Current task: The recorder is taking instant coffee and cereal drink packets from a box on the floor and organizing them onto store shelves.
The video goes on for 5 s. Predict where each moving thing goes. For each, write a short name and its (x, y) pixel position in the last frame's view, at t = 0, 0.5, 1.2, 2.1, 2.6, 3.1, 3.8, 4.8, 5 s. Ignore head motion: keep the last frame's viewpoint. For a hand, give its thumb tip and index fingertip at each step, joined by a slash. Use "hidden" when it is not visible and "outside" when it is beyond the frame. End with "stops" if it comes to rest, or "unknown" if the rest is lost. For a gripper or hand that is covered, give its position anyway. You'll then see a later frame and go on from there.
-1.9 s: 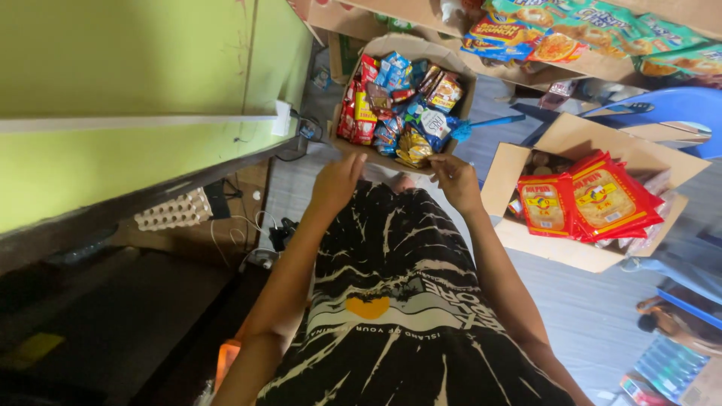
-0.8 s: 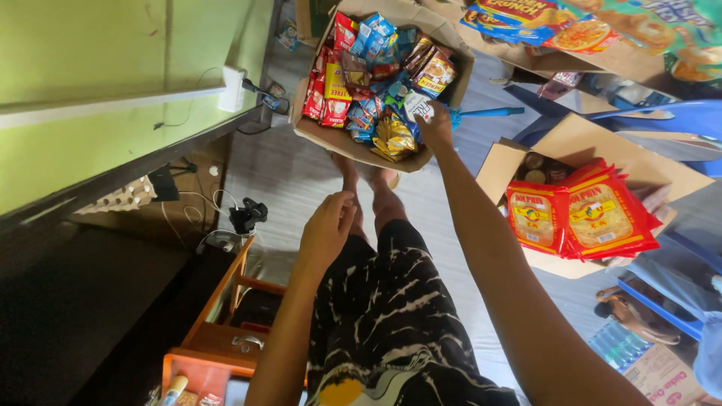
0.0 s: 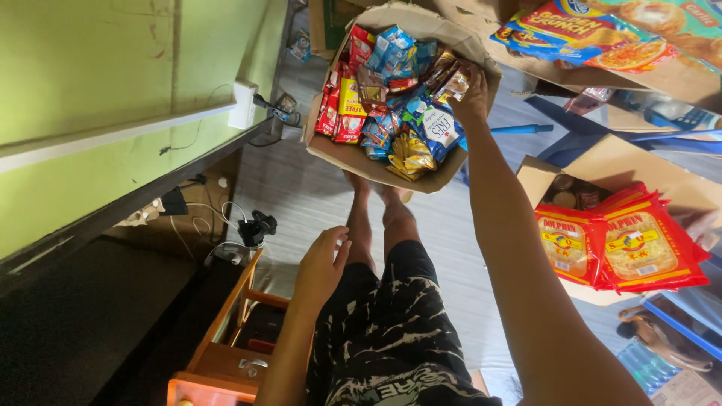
brown Energen sachet strip: (450, 81) (447, 77) (444, 85) (427, 248) (419, 270) (374, 304) (345, 315) outside (412, 403)
left hand: (349, 244)/(345, 228) (346, 247)/(341, 231) (349, 252)/(345, 238) (414, 240)/(399, 203) (403, 252)/(392, 233) (289, 242)/(312, 209) (228, 243)/(226, 187) (401, 321)/(400, 295) (421, 355)/(415, 294)
right hand: (446, 98)/(472, 60) (440, 95)/(468, 57) (438, 124)/(447, 117) (450, 208)/(434, 190) (428, 230)/(435, 205) (414, 240)/(412, 221) (408, 278)/(403, 258) (433, 302)/(451, 287) (452, 264)/(457, 260)

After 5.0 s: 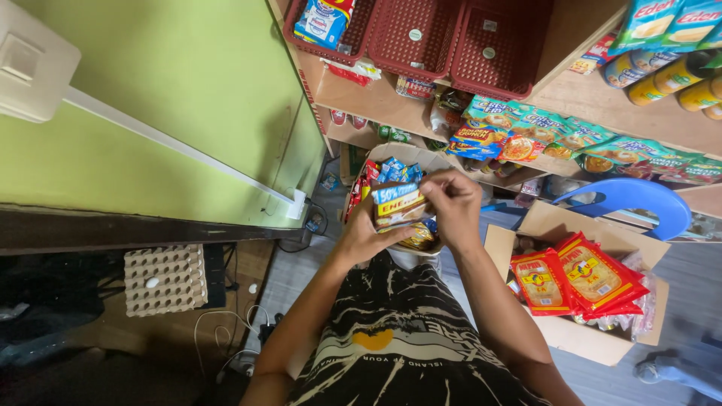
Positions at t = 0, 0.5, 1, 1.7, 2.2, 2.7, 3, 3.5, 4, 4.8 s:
brown Energen sachet strip: (400, 206) (354, 174) (345, 179) (355, 181) (376, 176) (371, 180) (373, 184) (402, 197) (402, 196) (402, 202)
left hand: (409, 224)/(401, 192) (348, 170)/(341, 156) (319, 161)/(307, 146) (325, 156)/(308, 142) (353, 178)/(349, 156) (346, 173)/(349, 161) (350, 174)/(351, 165) (384, 197)/(381, 176) (402, 208)/(387, 181) (397, 219)/(380, 181)
right hand: (420, 188)/(423, 188) (407, 220)/(404, 187) (400, 245)/(395, 231) (424, 247)/(419, 233) (411, 199)/(409, 181) (406, 231)/(422, 189) (409, 228)/(415, 209) (413, 173)/(426, 148) (413, 204)/(441, 164) (419, 209)/(432, 156)

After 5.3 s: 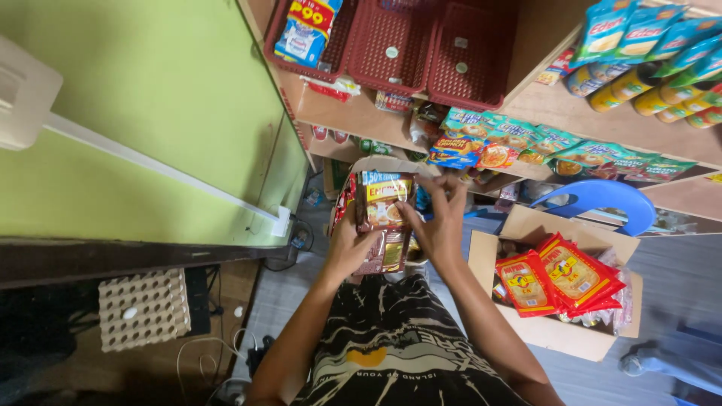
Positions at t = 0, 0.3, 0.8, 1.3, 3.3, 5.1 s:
brown Energen sachet strip: (385, 217) (415, 185) (411, 207) (422, 213) outside outside
left hand: (383, 230)/(375, 204) (412, 233)/(395, 191) (402, 222)/(369, 174) (413, 231)/(387, 184) outside unknown
right hand: (398, 207)/(416, 180) (401, 220)/(419, 187) (432, 199)/(423, 183) (442, 185)/(458, 158) outside outside

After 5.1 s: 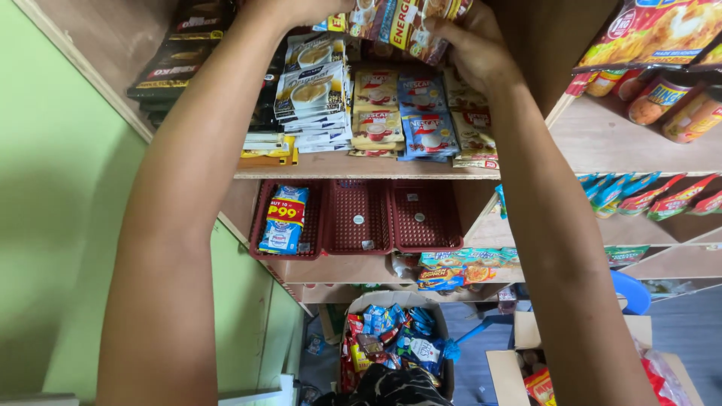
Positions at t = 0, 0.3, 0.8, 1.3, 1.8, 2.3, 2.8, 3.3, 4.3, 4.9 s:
brown Energen sachet strip: (397, 23) (397, 31) (384, 59) (380, 56) (387, 46) hidden hidden hidden hidden hidden
blue Fres candy bag: (422, 351) (422, 351) (422, 351) (422, 351) (422, 351) (422, 351) (422, 351) (422, 351) (422, 351) (395, 330)
right hand: (429, 27)/(432, 1) (421, 42)/outside (419, 66)/(415, 37) (413, 78)/(394, 38) (388, 125)/(386, 69) (400, 333)/(391, 304) outside/(397, 396) (397, 391)/(402, 392) (414, 346)/(416, 350) (407, 346)/(414, 346)

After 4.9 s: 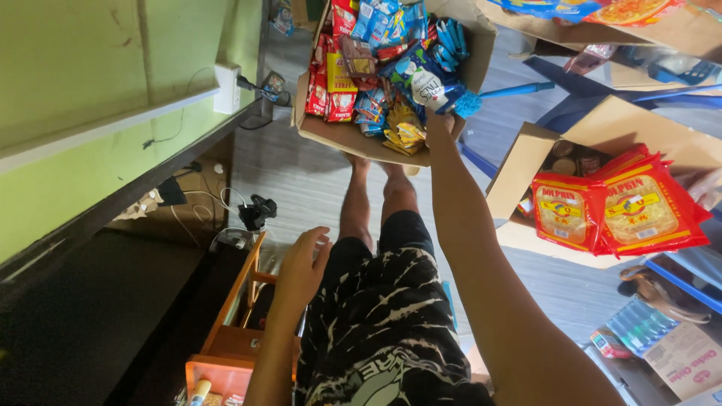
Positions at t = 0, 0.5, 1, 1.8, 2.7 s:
blue Fres candy bag: (424, 83) (384, 66) (396, 61) stops
yellow Energen sachet strip: (404, 130) (404, 130) (408, 119) (407, 123) (400, 147)
left hand: (329, 244)/(326, 228) (327, 241)/(325, 225) (323, 241)/(320, 226) (326, 243)/(324, 228) (358, 208)/(347, 189)
right hand: (428, 103)/(434, 104) (390, 87)/(394, 74) (409, 122)/(426, 101) (420, 110)/(434, 103) (408, 156)/(403, 145)

